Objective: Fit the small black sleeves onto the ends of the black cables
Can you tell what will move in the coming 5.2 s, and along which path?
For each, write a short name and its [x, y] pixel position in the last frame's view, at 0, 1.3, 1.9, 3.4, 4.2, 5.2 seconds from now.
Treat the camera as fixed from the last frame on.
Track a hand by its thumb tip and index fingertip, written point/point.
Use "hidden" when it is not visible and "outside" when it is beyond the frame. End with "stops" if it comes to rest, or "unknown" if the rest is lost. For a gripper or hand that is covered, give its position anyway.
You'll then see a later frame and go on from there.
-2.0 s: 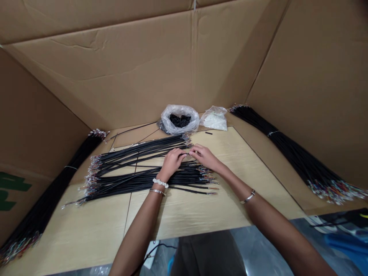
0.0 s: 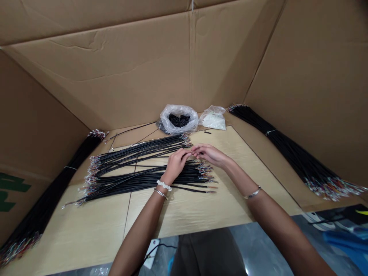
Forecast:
left hand: [191, 154]/[192, 153] [189, 152]/[190, 153] [189, 152]/[189, 153] [190, 154]/[191, 156] [191, 156]/[191, 158] [191, 159]/[190, 161]
right hand: [195, 151]/[193, 151] [192, 156]/[188, 153] [192, 147]/[195, 151] [192, 150]/[192, 152] [191, 152]/[191, 154] [189, 156]/[190, 158]

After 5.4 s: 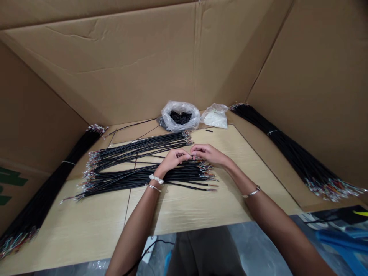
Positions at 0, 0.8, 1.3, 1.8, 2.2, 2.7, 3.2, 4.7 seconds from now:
left hand: [193, 156]/[190, 159] [188, 149]/[187, 151] [186, 151]/[185, 149] [183, 152]/[183, 150] [184, 153]/[184, 152] [187, 155]/[187, 153] unknown
right hand: [191, 154]/[191, 156] [190, 148]/[189, 148] [188, 149]/[188, 148] [189, 149]/[190, 149] [188, 151]/[187, 152] [189, 151]/[193, 158] [190, 149]/[195, 156] [199, 132]/[198, 131]

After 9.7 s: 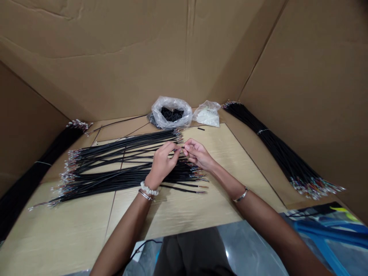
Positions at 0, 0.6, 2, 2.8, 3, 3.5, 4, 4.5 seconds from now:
right hand: [185, 147]/[186, 147] [186, 147]/[186, 147] [183, 152]/[183, 151] [181, 148]/[183, 153] [179, 152]/[180, 154] [179, 152]/[180, 159] [181, 151]/[185, 161] [181, 151]/[185, 161]

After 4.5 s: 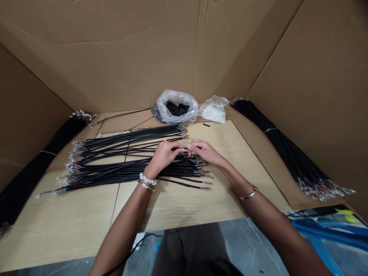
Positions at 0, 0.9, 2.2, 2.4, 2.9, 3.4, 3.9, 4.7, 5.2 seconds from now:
left hand: [185, 150]/[184, 150] [180, 154]/[175, 162] [174, 136]/[176, 134] [182, 144]/[188, 141] [187, 149]/[188, 149] [189, 149]/[189, 148] [189, 146]/[188, 148] [188, 143]/[186, 144] [188, 144]/[187, 143]
right hand: [186, 146]/[189, 156] [188, 152]/[196, 160] [197, 143]/[190, 143] [196, 140]/[192, 140] [188, 143]/[193, 150] [189, 145]/[194, 152] [194, 144]/[188, 145] [192, 142]/[189, 141] [191, 140]/[190, 141]

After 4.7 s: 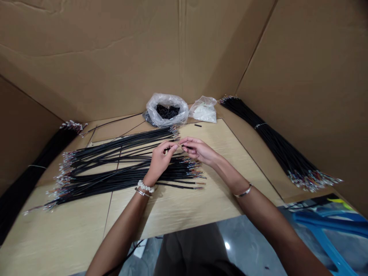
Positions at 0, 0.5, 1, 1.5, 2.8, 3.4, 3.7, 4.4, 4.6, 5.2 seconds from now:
small black sleeve: [184, 146] [182, 146] [180, 144] [179, 143] hidden [174, 150] [175, 151] [176, 152] [176, 152] hidden
left hand: [178, 146]/[178, 147] [178, 147]/[178, 146] [176, 148]/[177, 146] [175, 149]/[177, 145] [180, 154]/[177, 147] [172, 151]/[172, 154] [173, 152]/[174, 155] stops
right hand: [182, 144]/[180, 144] [180, 143]/[181, 143] [180, 143]/[181, 143] [179, 143]/[181, 143] [177, 148]/[175, 146] [179, 147]/[182, 152] [178, 149]/[182, 154] stops

